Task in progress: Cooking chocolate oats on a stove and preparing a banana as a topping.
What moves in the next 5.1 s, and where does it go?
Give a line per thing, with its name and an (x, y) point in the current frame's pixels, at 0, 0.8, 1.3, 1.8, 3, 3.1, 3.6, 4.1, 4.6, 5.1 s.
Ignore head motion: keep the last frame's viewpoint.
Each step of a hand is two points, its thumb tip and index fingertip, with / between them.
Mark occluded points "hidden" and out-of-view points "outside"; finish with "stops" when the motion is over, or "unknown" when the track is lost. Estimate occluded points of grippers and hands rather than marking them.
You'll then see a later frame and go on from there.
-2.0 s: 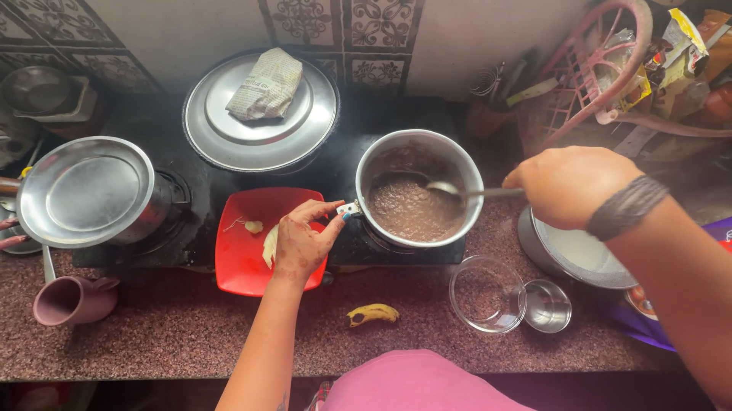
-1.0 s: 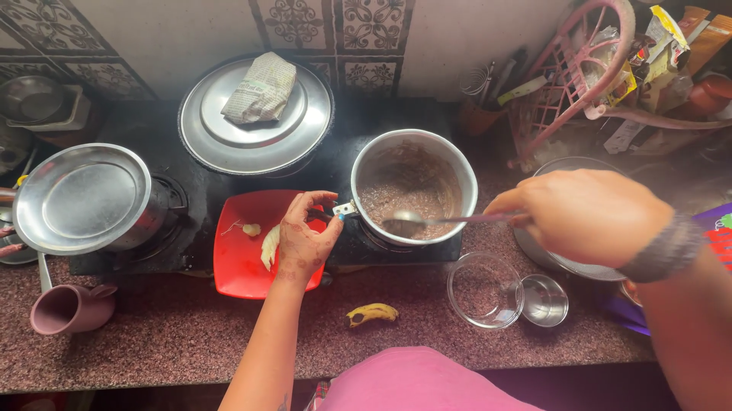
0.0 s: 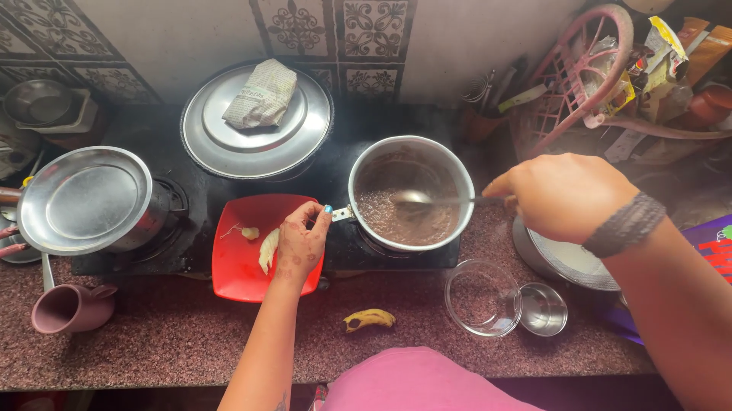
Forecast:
long-handled steel ladle: (440, 201) (442, 174) (426, 220) (419, 172) (440, 198) (442, 220) (439, 197) (438, 228) (438, 230) (449, 225)
left hand: (330, 210)/(328, 215) (337, 224)/(331, 204) (334, 220)/(330, 201) (333, 218)/(329, 194) (337, 220)/(327, 206) (337, 219)/(328, 207) (337, 220)/(327, 202) (336, 216)/(333, 205) (330, 212)/(330, 204) (325, 204)/(327, 210)
right hand: (520, 205)/(494, 196) (501, 192)/(477, 182) (492, 214)/(451, 210) (473, 176)/(443, 169) (483, 208)/(482, 202) (490, 220)/(493, 222) (495, 237)/(485, 209) (483, 288)/(477, 262) (477, 292)/(471, 263) (483, 287)/(477, 269)

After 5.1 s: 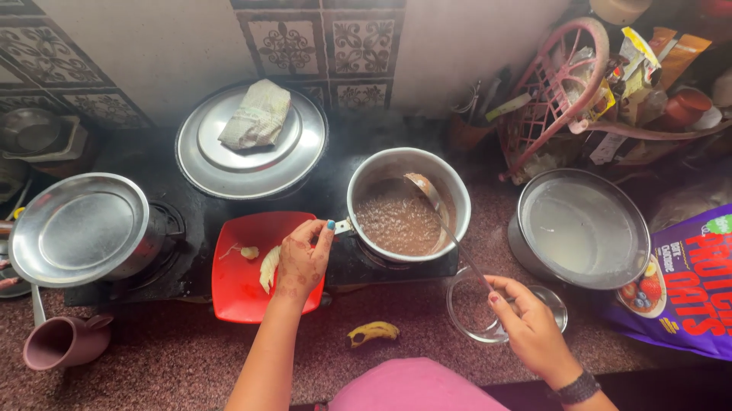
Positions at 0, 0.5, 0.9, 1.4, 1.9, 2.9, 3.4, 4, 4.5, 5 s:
long-handled steel ladle: (454, 237) (448, 245) (456, 237) (430, 248) (453, 195) (441, 188) (445, 211) (419, 211) (443, 207) (428, 240)
right hand: (492, 299)/(484, 280) (487, 304)/(487, 283) (508, 287)/(505, 262) (478, 262)/(468, 248) (505, 221)/(494, 203) (493, 192)/(470, 190) (485, 221)/(482, 221) (472, 222)/(459, 223) (486, 214)/(487, 216) (494, 237)/(490, 239)

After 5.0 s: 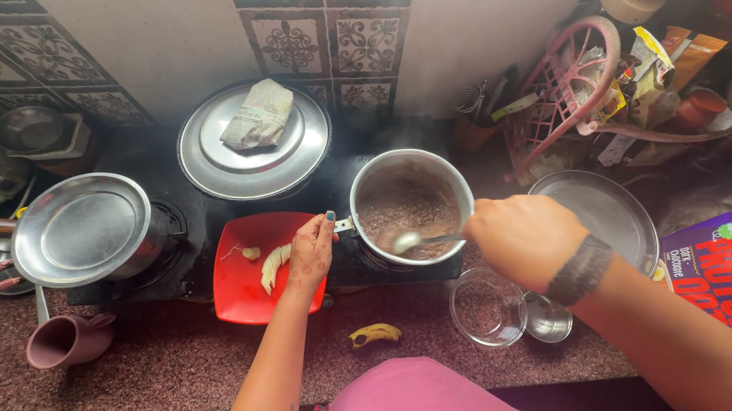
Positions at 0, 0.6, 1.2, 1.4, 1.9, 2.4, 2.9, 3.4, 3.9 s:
long-handled steel ladle: (430, 240) (442, 207) (415, 220) (449, 217) (427, 235) (436, 182) (428, 176) (412, 183) (403, 187)
right hand: (496, 238)/(493, 239) (484, 216)/(484, 218) (474, 228)/(461, 228) (497, 215)/(496, 218) (501, 234)/(481, 230) (496, 193)/(471, 185) (505, 198)/(472, 191) (483, 202)/(454, 190) (455, 186)/(442, 186)

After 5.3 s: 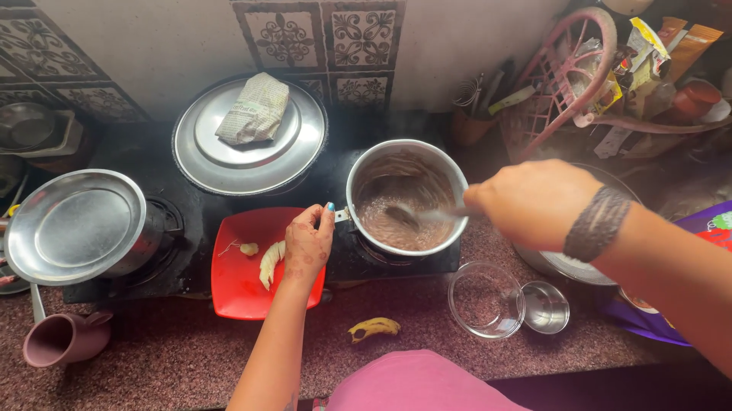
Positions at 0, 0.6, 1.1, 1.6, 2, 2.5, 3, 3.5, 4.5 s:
long-handled steel ladle: (430, 215) (440, 183) (418, 237) (426, 255) (450, 258) (459, 262) (458, 263) (453, 265) (526, 313)
left hand: (329, 205)/(327, 226) (327, 201)/(334, 234) (326, 209)/(333, 243) (328, 215)/(330, 244) (319, 220)/(327, 247) (333, 231)/(342, 255) (335, 231)/(343, 255) (336, 230)/(345, 254) (340, 238)/(350, 264)
right hand: (501, 220)/(486, 217) (499, 201)/(491, 193) (459, 254)/(453, 258) (466, 292)/(452, 286) (489, 295)/(473, 287) (500, 296)/(483, 288) (499, 301)/(482, 291) (494, 304)/(478, 291) (577, 368)/(554, 350)

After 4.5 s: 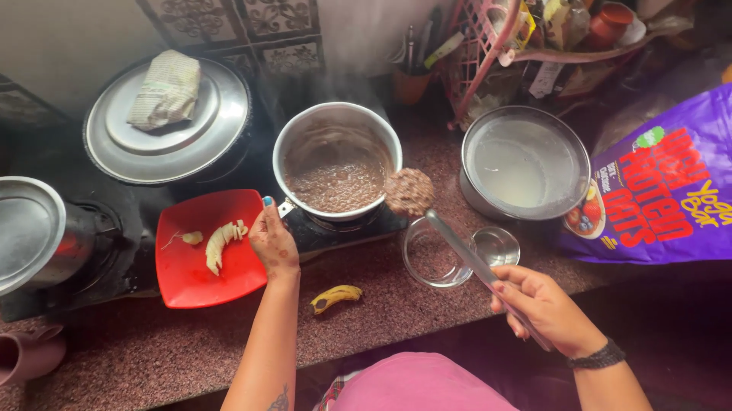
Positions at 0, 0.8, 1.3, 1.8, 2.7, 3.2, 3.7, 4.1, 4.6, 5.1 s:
long-handled steel ladle: (457, 245) (471, 269) (465, 276) (478, 258) (359, 192) (371, 201) (409, 201) (475, 248) (474, 279) (469, 289)
right hand: (502, 285)/(486, 276) (502, 316)/(501, 305) (498, 330)/(495, 309) (509, 302)/(494, 294) (401, 191)/(400, 188) (417, 221)/(407, 224) (448, 227)/(437, 224) (529, 289)/(509, 282) (508, 324)/(511, 318) (506, 334)/(508, 328)

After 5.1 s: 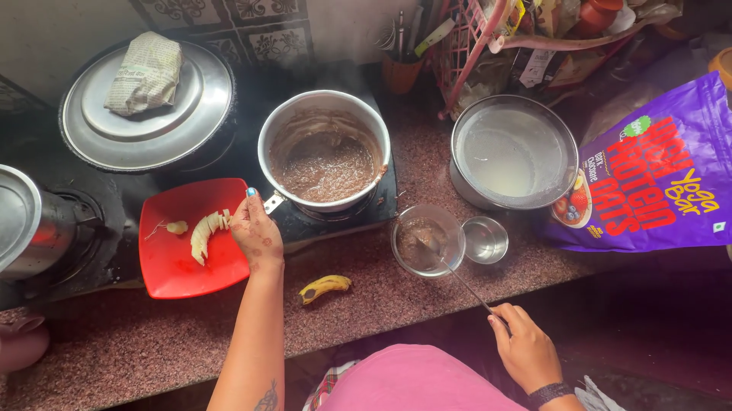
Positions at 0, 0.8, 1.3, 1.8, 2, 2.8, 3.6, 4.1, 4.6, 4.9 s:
long-handled steel ladle: (457, 276) (476, 281) (365, 141) (345, 183) (342, 183) (399, 202) (463, 267) stops
right hand: (494, 319)/(496, 314) (501, 323)/(495, 318) (429, 169)/(420, 156) (387, 190)/(375, 181) (388, 196)/(377, 187) (438, 229)/(424, 213) (495, 307)/(494, 290) (493, 311)/(494, 296) (495, 311)/(494, 296) (503, 311)/(504, 297)

